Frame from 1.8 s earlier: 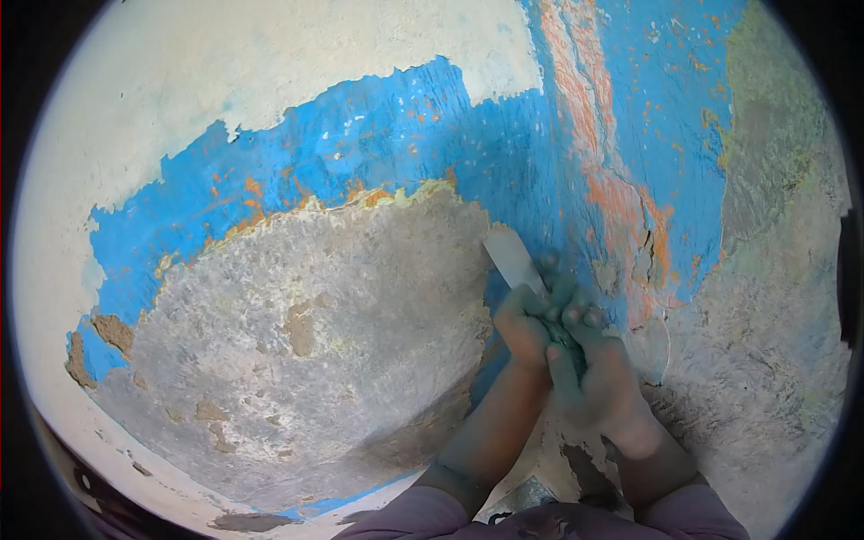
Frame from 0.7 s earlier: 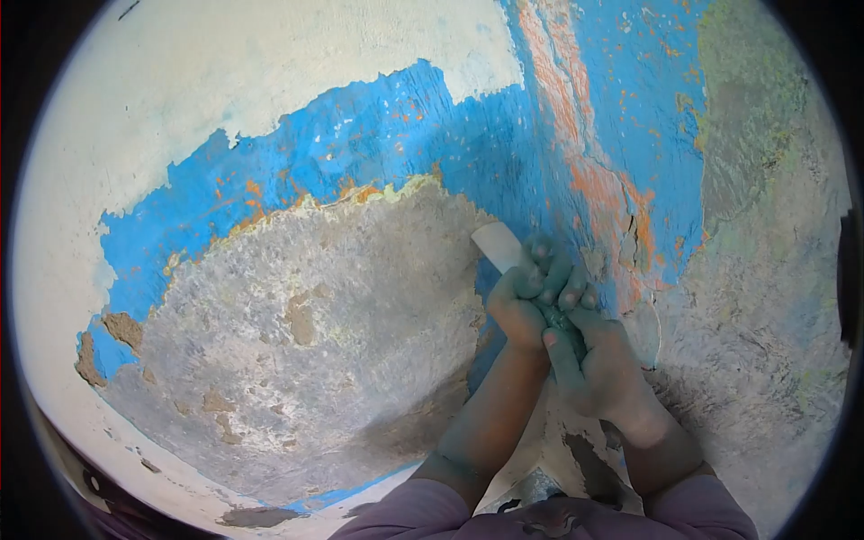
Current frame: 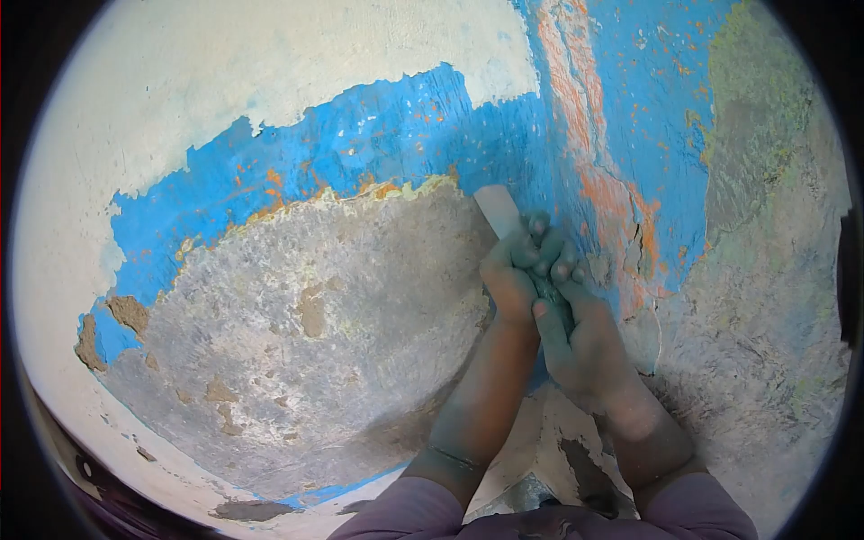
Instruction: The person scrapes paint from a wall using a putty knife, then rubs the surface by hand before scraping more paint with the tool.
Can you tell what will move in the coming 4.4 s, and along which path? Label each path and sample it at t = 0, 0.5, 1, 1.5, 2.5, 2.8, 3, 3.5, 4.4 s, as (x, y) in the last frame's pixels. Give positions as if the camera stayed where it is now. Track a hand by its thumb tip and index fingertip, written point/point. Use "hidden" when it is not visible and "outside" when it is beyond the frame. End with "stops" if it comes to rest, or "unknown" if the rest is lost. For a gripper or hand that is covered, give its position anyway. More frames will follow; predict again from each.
putty knife with green handle: (520, 246) (518, 262) (535, 270) (528, 251) (506, 256) (503, 256) (523, 271) (505, 248) (489, 299)
left hand: (535, 248)/(540, 232) (527, 264)/(537, 243) (541, 261)/(552, 241) (535, 254)/(546, 234) (519, 262)/(527, 242) (515, 263)/(523, 246) (534, 262)/(540, 246) (515, 251)/(523, 232) (509, 384)/(502, 322)
right hand: (547, 313)/(548, 290) (546, 332)/(548, 305) (558, 324)/(556, 302) (552, 317)/(554, 294) (542, 328)/(544, 299) (537, 327)/(537, 296) (541, 332)/(540, 302) (521, 322)/(525, 288) (521, 336)/(499, 284)

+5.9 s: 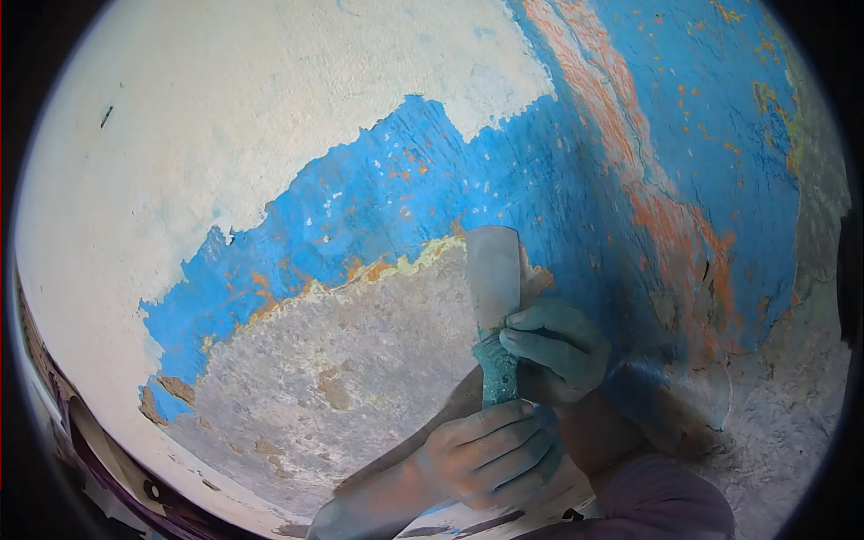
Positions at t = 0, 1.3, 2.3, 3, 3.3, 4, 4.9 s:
putty knife with green handle: (497, 328) (533, 339) (519, 336) (513, 333) (499, 353) (559, 345) (514, 316)
left hand: (533, 456)/(544, 445) (600, 470)/(617, 453) (597, 480)/(609, 465) (586, 482)/(594, 469) (584, 488)/(595, 474) (551, 474)/(517, 427) (533, 307)/(528, 297)
right hand: (498, 356)/(504, 343) (524, 333)/(496, 350) (513, 317)/(483, 324) (500, 326)/(475, 330) (490, 336)/(462, 342) (570, 397)/(552, 394) (539, 403)/(528, 338)

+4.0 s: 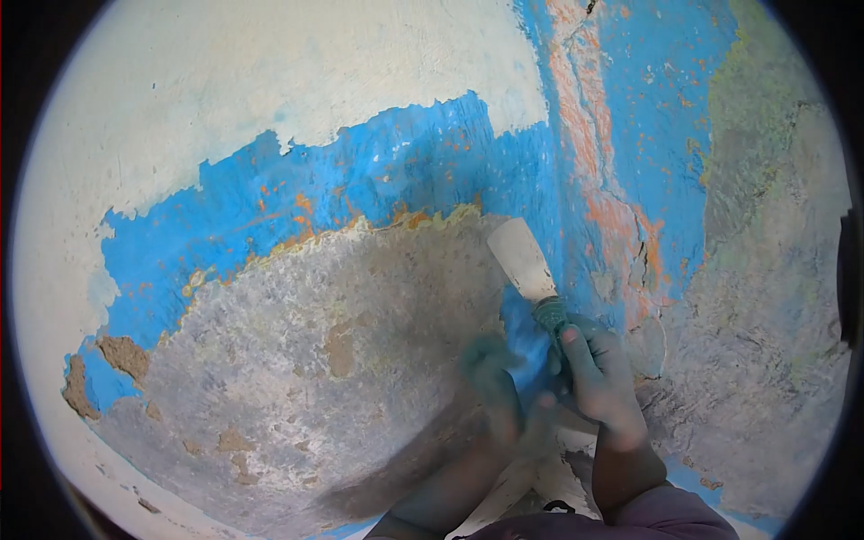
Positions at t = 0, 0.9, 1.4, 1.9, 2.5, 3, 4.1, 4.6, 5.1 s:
putty knife with green handle: (544, 300) (524, 268) (526, 247) (518, 267) (514, 253) (527, 260) (530, 262) (543, 267) (545, 271)
left hand: (561, 401)/(529, 362) (538, 261)/(535, 254) (539, 232)/(537, 226) (540, 257)/(534, 249) (535, 245)/(534, 233) (544, 252)/(544, 241) (551, 254)/(553, 241) (554, 256)/(552, 246) (559, 264)/(557, 252)
right hand: (561, 337)/(537, 344) (548, 336)/(537, 284) (561, 314)/(549, 263) (556, 334)/(540, 284) (551, 324)/(536, 274) (567, 324)/(548, 285) (571, 328)/(554, 283) (574, 327)/(558, 280) (576, 330)/(564, 287)

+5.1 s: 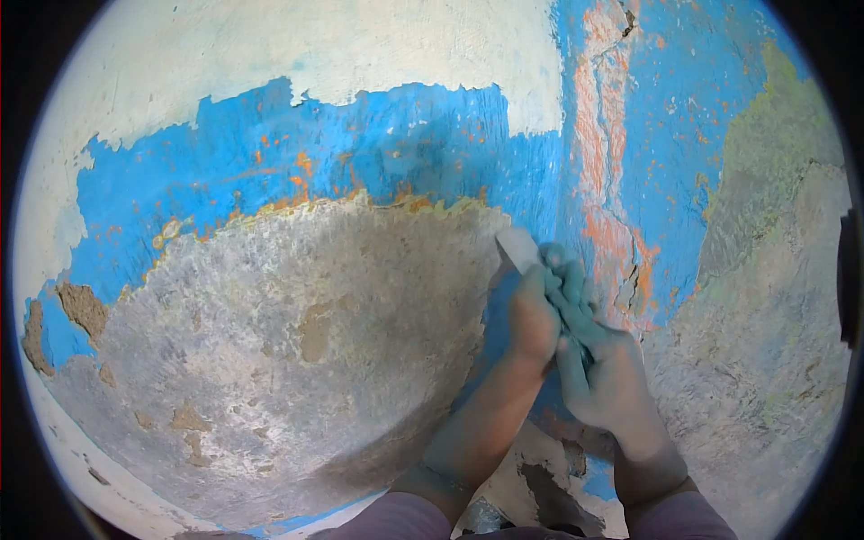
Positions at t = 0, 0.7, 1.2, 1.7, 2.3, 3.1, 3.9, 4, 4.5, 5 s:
putty knife with green handle: (539, 279) (528, 259) (534, 281) (535, 250) (547, 298) (487, 292) (481, 303) (486, 285) (486, 291) (483, 297)
left hand: (553, 274)/(553, 262) (544, 260)/(543, 251) (554, 265)/(557, 261) (553, 243)/(556, 241) (552, 298)/(555, 288) (493, 361)/(486, 347) (511, 354)/(514, 372) (514, 338)/(520, 365) (516, 351)/(515, 366) (501, 352)/(509, 361)
right hand: (563, 343)/(556, 298) (557, 334)/(548, 286) (566, 340)/(556, 294) (562, 324)/(559, 268) (567, 369)/(543, 325) (493, 323)/(485, 346) (462, 250)/(431, 274) (469, 231)/(440, 253) (465, 252)/(444, 269) (469, 257)/(441, 271)

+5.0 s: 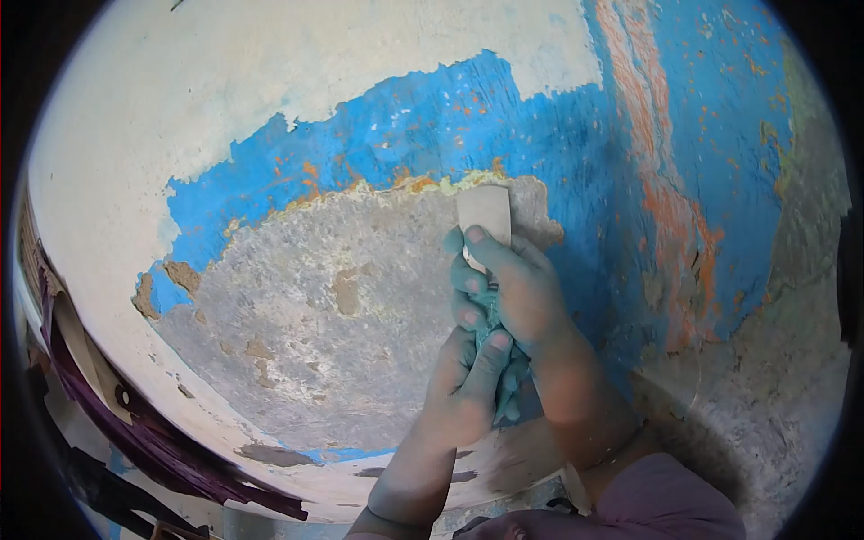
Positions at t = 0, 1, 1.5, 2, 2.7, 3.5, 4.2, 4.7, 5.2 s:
putty knife with green handle: (487, 273) (543, 264) (546, 260) (543, 259) (529, 260) (526, 277) (526, 253) (542, 264) (526, 393)
left hand: (496, 332)/(516, 342) (566, 335)/(579, 345) (574, 336)/(593, 332) (573, 346)/(587, 343) (565, 356)/(572, 353) (561, 363)/(569, 349) (553, 350)/(560, 342) (546, 342)/(553, 339) (508, 412)/(531, 423)
right hand: (472, 232)/(449, 245) (534, 215)/(530, 229) (530, 218)/(529, 230) (525, 219)/(522, 234) (521, 210)/(517, 227) (512, 224)/(512, 249) (512, 205)/(509, 221) (543, 226)/(535, 238) (508, 399)/(517, 375)

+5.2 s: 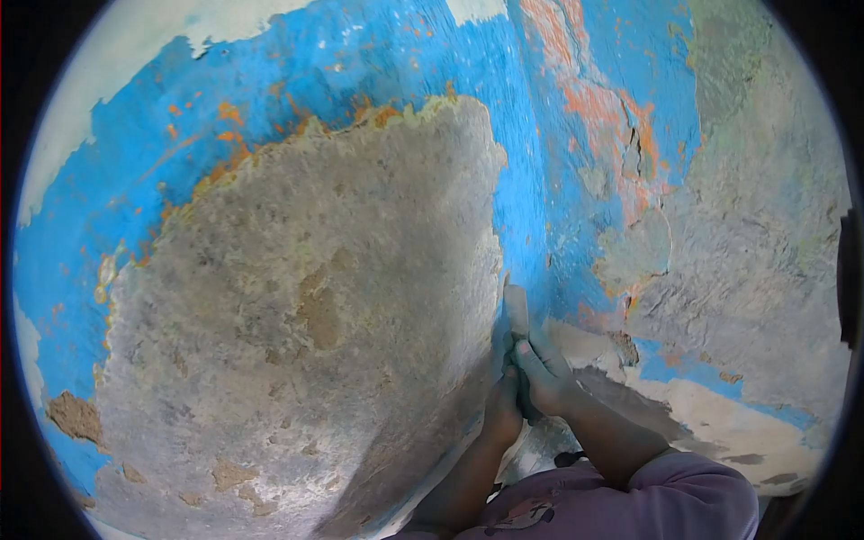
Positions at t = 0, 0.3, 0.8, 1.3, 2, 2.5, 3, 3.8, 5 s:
putty knife with green handle: (520, 337) (505, 338) (503, 292) (507, 303) (502, 297) (500, 257) (508, 329) (505, 308) (508, 303)
left hand: (511, 368)/(534, 364) (502, 382)/(515, 364) (511, 361)/(524, 350) (532, 363)/(539, 357) (536, 357)/(540, 345) (512, 332)/(533, 333) (522, 388)/(496, 355) (521, 401)/(504, 341) (547, 352)/(542, 318)
right hand: (519, 349)/(505, 325) (502, 346)/(498, 303) (501, 284)/(497, 242) (514, 292)/(509, 245) (505, 290)/(500, 242) (504, 262)/(503, 211) (517, 336)/(494, 331) (516, 313)/(509, 254) (513, 306)/(505, 254)

